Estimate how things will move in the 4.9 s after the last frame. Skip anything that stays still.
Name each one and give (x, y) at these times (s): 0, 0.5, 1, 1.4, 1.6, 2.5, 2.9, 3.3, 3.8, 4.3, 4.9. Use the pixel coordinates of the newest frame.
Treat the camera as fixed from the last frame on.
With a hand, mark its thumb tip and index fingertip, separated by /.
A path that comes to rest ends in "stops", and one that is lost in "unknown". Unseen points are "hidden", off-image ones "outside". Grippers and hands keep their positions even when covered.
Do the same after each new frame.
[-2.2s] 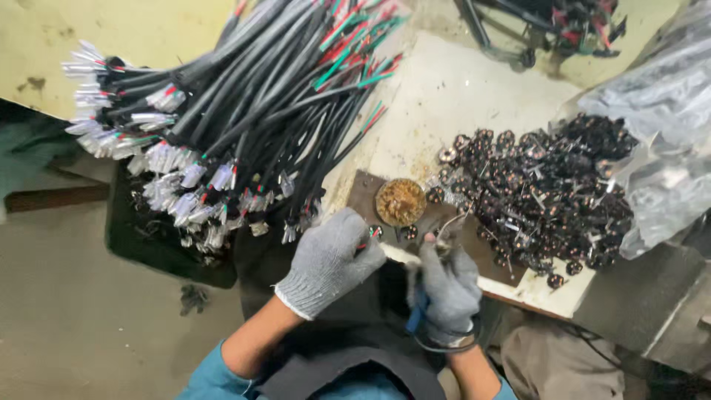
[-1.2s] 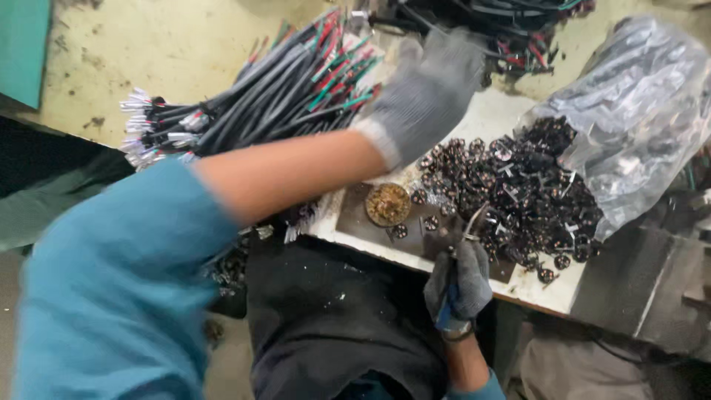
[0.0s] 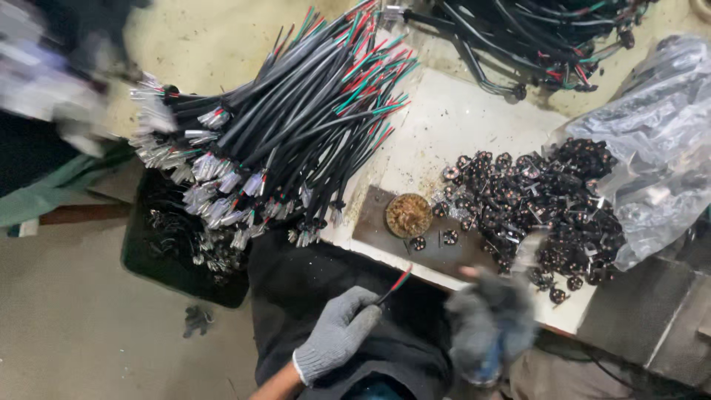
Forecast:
blue-handled soldering iron: (509, 306) (474, 304) (462, 297) (467, 296) (463, 295) (468, 299) (468, 293) (484, 296) (446, 282) (470, 318) (457, 320)
black cable with red and green leads: (378, 302) (391, 298) (404, 285) (405, 286) (407, 286) (407, 292) (408, 290) (372, 275) (371, 260) (392, 272) (394, 270)
left hand: (382, 312)/(386, 307) (398, 300)/(399, 298) (406, 292)/(405, 287) (401, 289)/(402, 290) (405, 286)/(402, 289) (409, 298)/(407, 291) (410, 298)/(410, 288) (395, 274)/(391, 263) (394, 257)/(383, 251) (409, 269)/(398, 260) (415, 272)/(399, 258)
right hand: (470, 304)/(480, 284) (437, 298)/(480, 273) (429, 289)/(466, 261) (429, 293)/(461, 266) (421, 292)/(454, 267) (426, 295)/(469, 270) (424, 293)/(466, 267) (444, 278)/(489, 269) (428, 270)/(434, 263) (444, 297)/(456, 293) (445, 308)/(449, 296)

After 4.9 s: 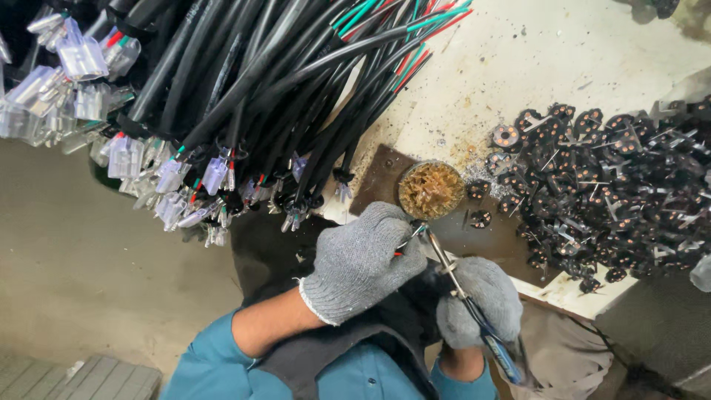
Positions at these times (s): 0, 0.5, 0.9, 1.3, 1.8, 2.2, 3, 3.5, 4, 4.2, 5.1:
blue-handled soldering iron: (467, 302) (468, 300) (479, 300) (469, 310) (454, 307) (445, 305) (584, 333) (493, 284) (482, 301) (465, 301) (429, 274)
left hand: (425, 252)/(407, 235) (420, 247)/(403, 238) (425, 253)/(405, 242) (422, 256)/(403, 247) (428, 249)/(408, 240) (421, 241)/(405, 237) (420, 236)/(403, 231) (416, 248)/(400, 244) (418, 254)/(399, 252) (420, 258)/(402, 253) (416, 253)/(401, 248)
right hand: (454, 289)/(460, 271) (453, 279)/(456, 268) (458, 285)/(469, 269) (453, 288)/(457, 276) (451, 290)/(455, 272) (447, 282)/(448, 268) (538, 296)/(545, 273) (517, 278)/(484, 264) (517, 291)/(474, 264) (516, 293)/(468, 262) (434, 257)/(447, 238)

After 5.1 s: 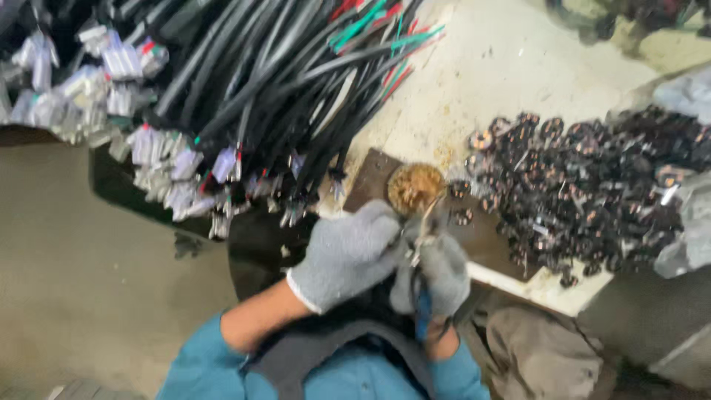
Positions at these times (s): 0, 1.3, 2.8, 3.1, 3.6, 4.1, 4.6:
blue-handled soldering iron: (420, 267) (468, 282) (426, 270) (417, 265) (435, 266) (456, 302) (436, 309)
black cable with red and green leads: (394, 242) (410, 270) (373, 235) (394, 235) (393, 234) (399, 236) (398, 239)
left hand: (407, 246)/(394, 240) (405, 284)/(401, 273) (394, 227)/(387, 222) (390, 240)/(391, 231) (400, 246)/(391, 231) (403, 248)/(390, 233) (404, 256)/(390, 239)
right hand: (424, 251)/(436, 233) (420, 272)/(472, 253) (404, 245)/(414, 230) (394, 245)/(410, 232) (405, 243)/(419, 246) (443, 283)/(446, 270) (431, 289)/(431, 280)

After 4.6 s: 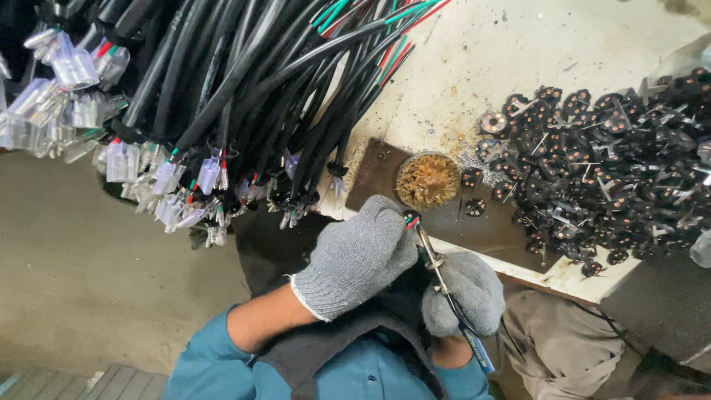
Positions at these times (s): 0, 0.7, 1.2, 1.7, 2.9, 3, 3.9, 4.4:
blue-handled soldering iron: (450, 298) (456, 291) (469, 291) (455, 296) (482, 268) (488, 265) (506, 250) (483, 251)
black cable with red and green leads: (407, 228) (401, 233) (410, 229) (410, 230) (400, 224) (400, 223) (390, 222) (384, 223)
small black contact disc: (411, 218) (410, 219) (415, 220) (415, 222) (413, 208) (413, 207) (401, 205) (397, 207)
small black contact disc: (474, 207) (474, 207) (474, 207) (474, 207) (474, 207) (474, 207) (461, 215) (459, 220)
left hand: (414, 244)/(398, 228) (414, 240)/(396, 230) (423, 250)/(399, 235) (421, 247)/(399, 237) (417, 230)/(396, 222) (417, 227)/(397, 218) (409, 226)/(387, 215) (402, 222)/(381, 217)
right hand: (443, 278)/(444, 267) (449, 277)/(452, 264) (453, 269)/(460, 266) (441, 277)/(445, 268) (467, 258)/(460, 241) (491, 262)/(484, 243) (465, 214)/(523, 210) (461, 215)/(487, 215)

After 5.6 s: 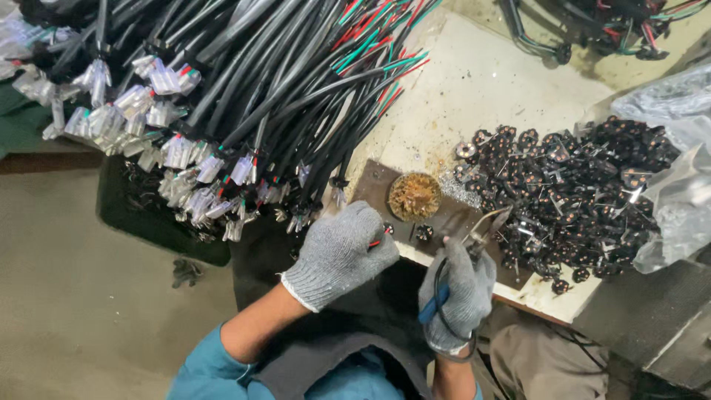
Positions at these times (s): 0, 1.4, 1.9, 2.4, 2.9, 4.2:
blue-handled soldering iron: (453, 267) (456, 270) (517, 308) (457, 307) (525, 289) (460, 282)
black cable with red and green leads: (374, 243) outside hidden hidden hidden hidden
black cable with red and green leads: hidden hidden (294, 66) (396, 291) (404, 274) (397, 282)
left hand: (389, 241)/(369, 238) outside (293, 75)/(268, 81) (375, 290)/(380, 289) (396, 284)/(393, 275) (399, 282)/(398, 278)
right hand: (451, 245)/(457, 232) (453, 240)/(461, 233) (477, 259)/(504, 242) (433, 300)/(445, 288) (462, 274)/(504, 267) (417, 276)/(464, 250)

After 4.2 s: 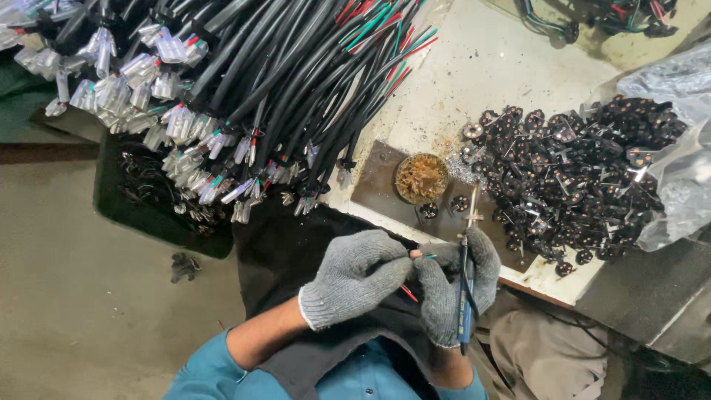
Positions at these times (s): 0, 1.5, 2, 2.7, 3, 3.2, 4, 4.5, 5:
blue-handled soldering iron: (467, 267) (468, 294) (460, 294) (471, 289) (458, 292) (451, 296) (457, 291) (504, 278) (507, 287)
black cable with red and green leads: (404, 267) (393, 248) (393, 245) (394, 245) (394, 247) (396, 245) stops
small black contact disc: (429, 210) (429, 210) (429, 210) (429, 210) (429, 210) (429, 210) (429, 210) (414, 219) (414, 219)
left hand: (407, 266)/(406, 261) (412, 242)/(405, 232) (413, 244)/(402, 233) (414, 239)/(402, 233) (416, 243)/(404, 235) (416, 246)/(400, 238) (417, 243)/(402, 232) (413, 234)/(401, 229) (417, 233)/(400, 229)
right hand: (423, 262)/(470, 235) (454, 286)/(463, 270) (445, 282)/(449, 266) (462, 286)/(466, 266) (449, 282)/(453, 270) (445, 279)/(446, 269) (448, 262)/(443, 260) (506, 267)/(495, 254) (511, 281)/(506, 258)

